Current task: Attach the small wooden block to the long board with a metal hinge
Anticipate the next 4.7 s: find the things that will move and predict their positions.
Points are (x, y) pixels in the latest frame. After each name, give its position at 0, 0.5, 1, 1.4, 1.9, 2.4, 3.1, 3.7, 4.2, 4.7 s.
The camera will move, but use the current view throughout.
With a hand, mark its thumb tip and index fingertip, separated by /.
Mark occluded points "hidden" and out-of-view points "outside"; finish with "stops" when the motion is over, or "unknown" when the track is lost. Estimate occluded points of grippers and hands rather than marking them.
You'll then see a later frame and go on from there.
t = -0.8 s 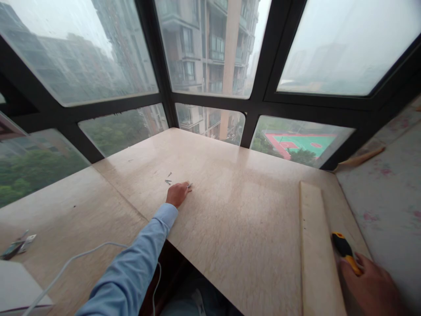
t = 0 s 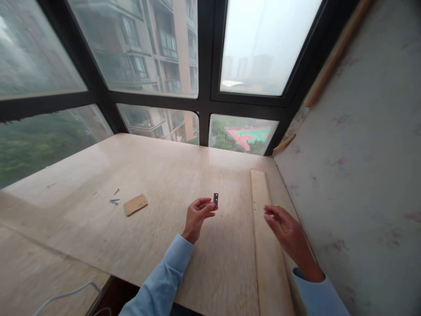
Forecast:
small metal hinge: (216, 199) (251, 204) (246, 209) (246, 208) (247, 209) (247, 211) (248, 210) (246, 212) stops
left hand: (215, 204)/(211, 201) (249, 208)/(248, 206) (248, 211)/(248, 210) (246, 208)/(249, 210) (247, 213)/(248, 210) (249, 216)/(250, 214) (248, 216)/(246, 212) (245, 212)/(247, 213) (245, 211)/(245, 211) (243, 214)/(246, 213)
right hand: (267, 215)/(264, 208) (252, 205)/(248, 202) (248, 209)/(246, 206) (249, 209)/(247, 207) (247, 209)/(244, 207) (249, 209)/(245, 209) (250, 210)/(245, 209) (248, 211)/(244, 211) (250, 209)/(248, 210) (247, 214)/(241, 211)

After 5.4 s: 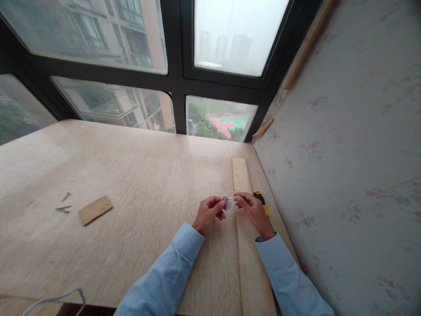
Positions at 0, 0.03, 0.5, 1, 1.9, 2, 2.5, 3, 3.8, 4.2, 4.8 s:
small metal hinge: (228, 204) (227, 204) (224, 202) (226, 206) (232, 209) (232, 210) (235, 212) stops
long wooden board: (247, 229) (247, 229) (247, 230) (246, 238) (249, 241) stops
left hand: (226, 202)/(226, 203) (226, 202)/(225, 203) (225, 200)/(223, 202) (228, 203)/(222, 200) (233, 211)/(231, 207) (233, 211)/(233, 208) (236, 214)/(236, 211) (235, 212)/(233, 210) stops
right hand: (237, 197)/(235, 195) (239, 195)/(237, 193) (233, 212)/(237, 196) (236, 228)/(239, 211) (235, 217)/(233, 203) (235, 217)/(232, 203) (234, 218)/(232, 203) (235, 221)/(233, 206) (235, 223)/(234, 210) (236, 222)/(235, 207) (239, 221)/(237, 206)

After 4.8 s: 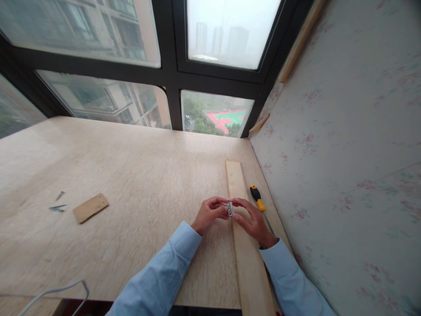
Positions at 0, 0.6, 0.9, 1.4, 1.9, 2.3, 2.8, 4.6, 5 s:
small metal screw: (59, 205) (59, 205) (59, 205) (59, 205) (59, 205) (59, 205) (59, 205) (77, 198) (107, 195)
left hand: (230, 208)/(228, 203) (230, 203)/(230, 200) (229, 204)/(229, 199) (228, 206)/(228, 201) (230, 207)/(230, 203) (229, 207)/(229, 203) (200, 214)/(203, 206) unknown
right hand: (235, 215)/(233, 201) (237, 210)/(232, 201) (237, 210)/(232, 203) (236, 210)/(232, 206) (236, 211)/(231, 203) (239, 209)/(233, 205) (241, 210)/(239, 209) (80, 202)/(77, 202) (103, 195)/(108, 191)

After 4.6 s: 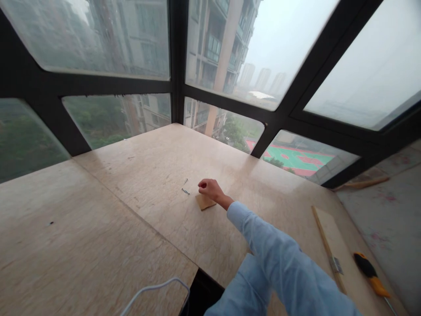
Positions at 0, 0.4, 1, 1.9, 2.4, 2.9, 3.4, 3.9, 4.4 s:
small metal screw: (199, 186) (230, 194) (286, 213) (363, 259) (355, 257) (357, 260) (365, 261) (351, 257) (347, 256)
right hand: (201, 189)/(197, 188) (230, 194)/(228, 191) (289, 214)/(283, 204) (368, 256)/(359, 253) (357, 253)/(349, 249) (362, 254)/(352, 250) (369, 255)/(359, 253) (354, 255)/(348, 251) (350, 255)/(343, 249)

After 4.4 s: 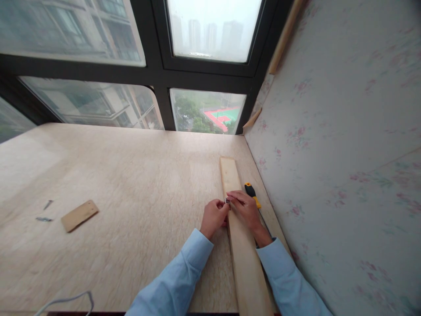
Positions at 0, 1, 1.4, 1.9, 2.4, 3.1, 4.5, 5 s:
black and yellow screwdriver: (255, 201) (255, 201) (255, 201) (255, 201) (253, 192) (251, 186) (246, 192) (244, 191)
small metal screw: (228, 199) (227, 200) (228, 200) (228, 199) (225, 202) (221, 205) stops
left hand: (230, 204)/(228, 208) (230, 203)/(228, 208) (231, 202)/(229, 204) (231, 203)/(229, 205) (228, 207)/(225, 207) (223, 211)/(223, 210) stops
right hand: (230, 197)/(226, 195) (230, 199)/(225, 198) (229, 197)/(228, 199) (258, 187)/(256, 185) (252, 190)/(251, 186) (255, 186)/(258, 173) (247, 192)/(251, 179) (241, 194)/(251, 183)

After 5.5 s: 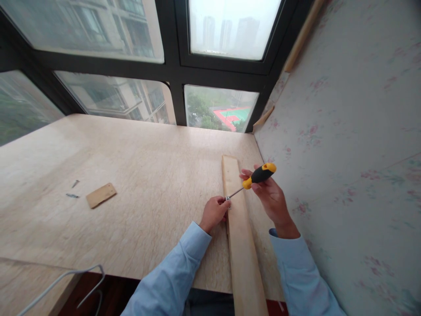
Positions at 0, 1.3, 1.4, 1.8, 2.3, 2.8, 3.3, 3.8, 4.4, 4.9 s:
right hand: (253, 185)/(254, 168) (245, 186)/(250, 177) (241, 184)/(252, 178) (244, 189)/(239, 177) (249, 190)/(241, 169) (239, 186)/(241, 162) (235, 187)/(241, 170) (239, 185)/(245, 171) (237, 187)/(241, 168) (239, 183)/(244, 169)

